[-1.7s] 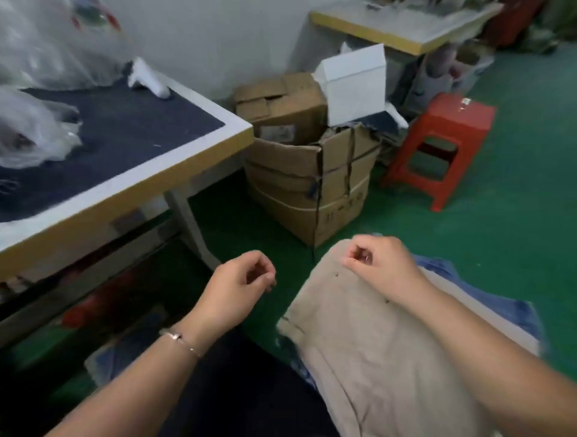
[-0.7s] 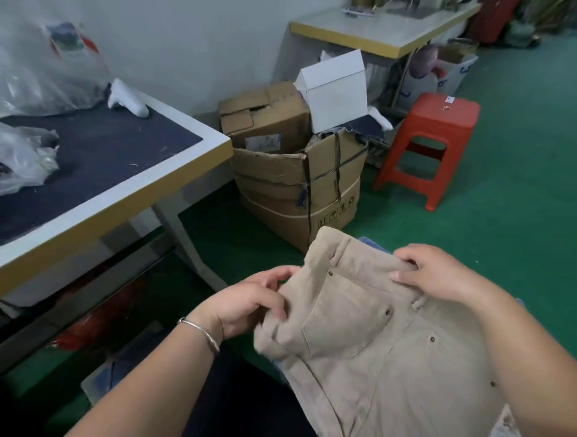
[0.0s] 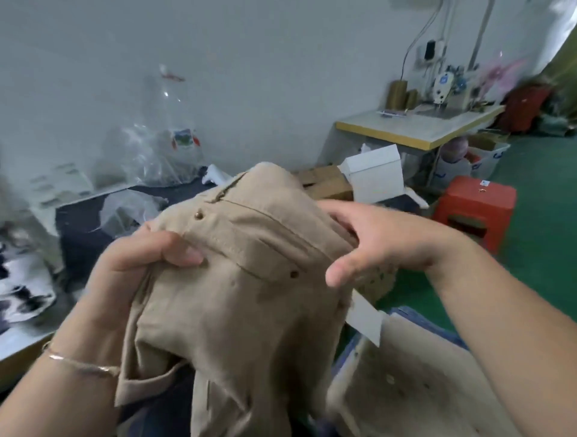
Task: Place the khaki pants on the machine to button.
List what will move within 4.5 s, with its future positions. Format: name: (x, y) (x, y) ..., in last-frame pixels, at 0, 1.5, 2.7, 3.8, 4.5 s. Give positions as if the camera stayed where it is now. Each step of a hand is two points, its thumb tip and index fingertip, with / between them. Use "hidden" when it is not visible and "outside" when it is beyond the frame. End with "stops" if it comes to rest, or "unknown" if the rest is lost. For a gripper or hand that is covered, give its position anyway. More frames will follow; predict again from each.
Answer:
khaki pants: (239, 288) outside outside outside outside
left hand: (201, 266)/(233, 238) outside outside outside outside
right hand: (310, 275)/(281, 221) (142, 224)/(132, 233) (133, 230)/(134, 231) (136, 228)/(128, 230) (126, 226)/(120, 225)

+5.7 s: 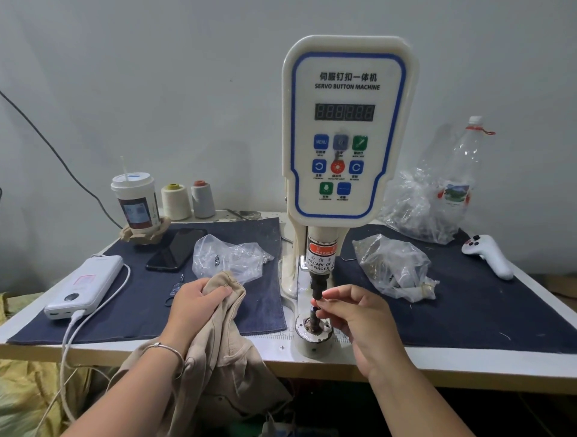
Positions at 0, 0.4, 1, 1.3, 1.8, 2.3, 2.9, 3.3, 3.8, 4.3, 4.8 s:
khaki pants: (221, 360) (221, 355) (222, 358) (219, 358) (219, 354) (217, 346) (216, 344) (216, 342) (214, 343) (218, 351) (217, 358)
left hand: (227, 286)/(224, 297) (227, 286)/(225, 296) (227, 285)/(224, 294) (226, 284)/(222, 294) (219, 284)/(221, 291) (210, 283)/(207, 293) (211, 282)/(209, 293) (212, 281)/(208, 294) (211, 280)/(210, 293) (212, 282)/(212, 292) (215, 284)/(213, 295)
right hand: (314, 304)/(319, 295) (317, 304)/(329, 295) (327, 310)/(330, 299) (282, 339)/(282, 332) (252, 271)/(241, 267) (223, 252)/(220, 248) (228, 256)/(223, 250) (226, 257)/(227, 246) (227, 253)/(224, 250) (230, 247)/(225, 250) (258, 345)/(256, 340)

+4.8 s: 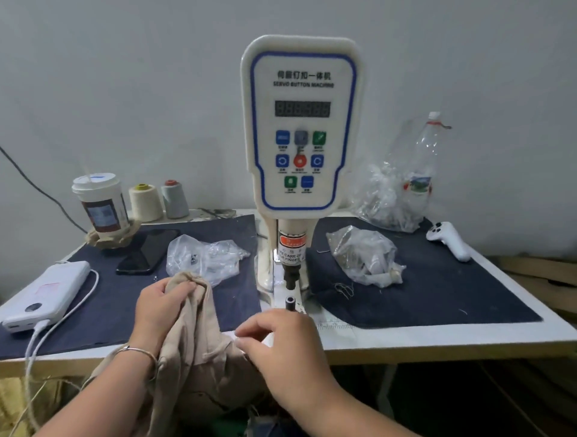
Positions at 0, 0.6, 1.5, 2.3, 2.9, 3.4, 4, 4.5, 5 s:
khaki pants: (197, 356) (199, 355) (201, 358) (198, 362) (198, 361) (216, 399) outside outside (325, 426)
left hand: (191, 283)/(189, 293) (194, 282)/(194, 289) (193, 282)/(192, 291) (193, 281)/(189, 293) (195, 281)/(192, 293) (230, 293)/(246, 311) (233, 402)/(228, 403) (324, 436)/(305, 433) (294, 351)/(293, 367)
right hand: (235, 337)/(232, 332) (375, 291)/(368, 310) (363, 306)/(364, 307) (290, 295)/(295, 292) (304, 290)/(303, 291) (280, 368)/(273, 368) (337, 414)/(340, 408) (319, 389)/(324, 405) (323, 338)/(330, 339)

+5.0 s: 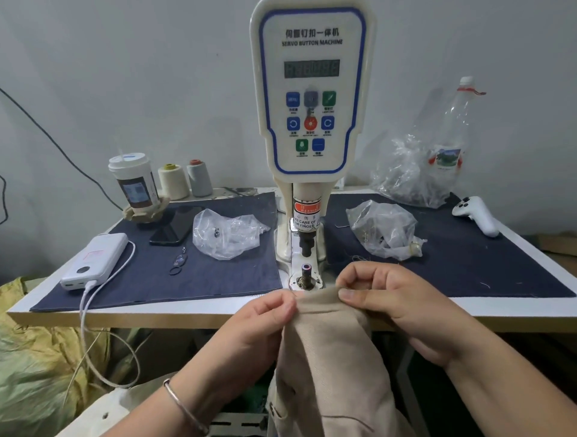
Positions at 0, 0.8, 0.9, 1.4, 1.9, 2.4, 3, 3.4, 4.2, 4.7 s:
khaki pants: (332, 369) (313, 331) (313, 331) (313, 333) (314, 335) (313, 336) (313, 338) (311, 339) (310, 340) (311, 367)
small metal button: hidden hidden hidden hidden hidden hidden hidden hidden (306, 265) (300, 303)
left hand: (303, 304)/(303, 321) (284, 264)/(279, 276) (284, 266)/(279, 279) (285, 266)/(281, 278) (284, 266)/(283, 278) (283, 263)/(290, 275) (285, 267)/(284, 277) (284, 267)/(284, 278) (283, 267)/(283, 278) (277, 283)/(279, 304)
right hand: (333, 296)/(338, 295) (322, 266)/(321, 268) (322, 267)/(321, 269) (327, 266)/(324, 267) (325, 265)/(323, 264) (328, 264)/(324, 263) (329, 268)/(325, 270) (329, 269)/(325, 270) (329, 268)/(325, 270) (327, 298)/(325, 299)

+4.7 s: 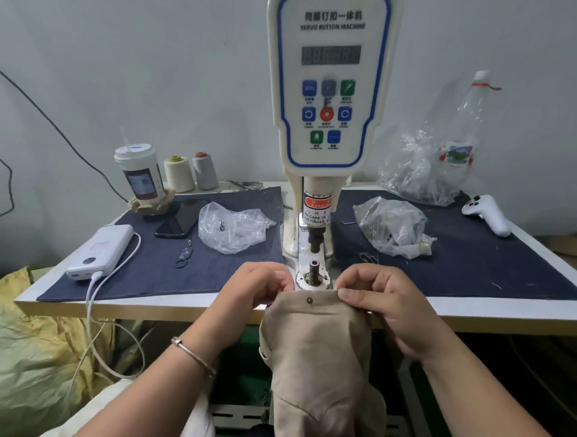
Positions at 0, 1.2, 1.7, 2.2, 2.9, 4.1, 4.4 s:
khaki pants: (320, 365) outside (377, 426) (380, 424) (335, 408) (247, 327) (247, 323)
left hand: (287, 279)/(288, 300) (304, 348)/(306, 307) (351, 320)/(345, 310) (347, 337)/(340, 327) (326, 323)/(309, 345) (261, 261)/(248, 274) (264, 263)/(250, 278)
right hand: (338, 296)/(335, 297) (327, 349)/(306, 350) (350, 314)/(365, 311) (356, 326)/(367, 332) (340, 332)/(334, 337) (385, 235)/(378, 237) (377, 234)/(379, 240)

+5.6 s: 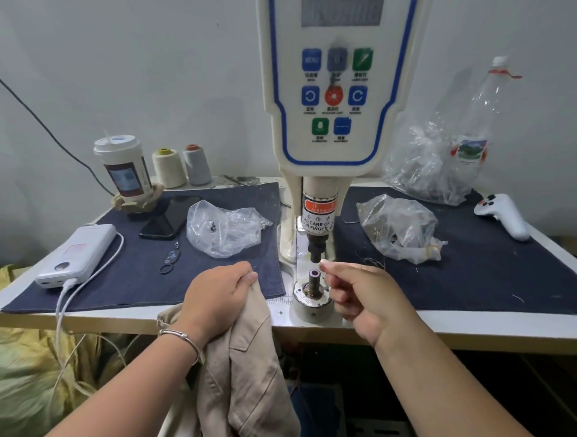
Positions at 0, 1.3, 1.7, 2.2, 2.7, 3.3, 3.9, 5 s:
khaki pants: (243, 365) (246, 364) (245, 353) (241, 341) (242, 339) (243, 343) (241, 364) (240, 376)
left hand: (250, 268)/(239, 284) (251, 268)/(241, 283) (247, 273)/(244, 282) (246, 300)/(230, 299) (246, 287)/(234, 291) (246, 273)/(244, 279) (251, 271)/(237, 285) (250, 270)/(240, 288)
right hand: (319, 267)/(319, 271) (277, 295)/(267, 284) (233, 226)/(222, 225) (217, 221)/(214, 218) (222, 223)/(219, 219) (214, 217)/(218, 211) (271, 295)/(276, 297) (402, 273)/(399, 271)

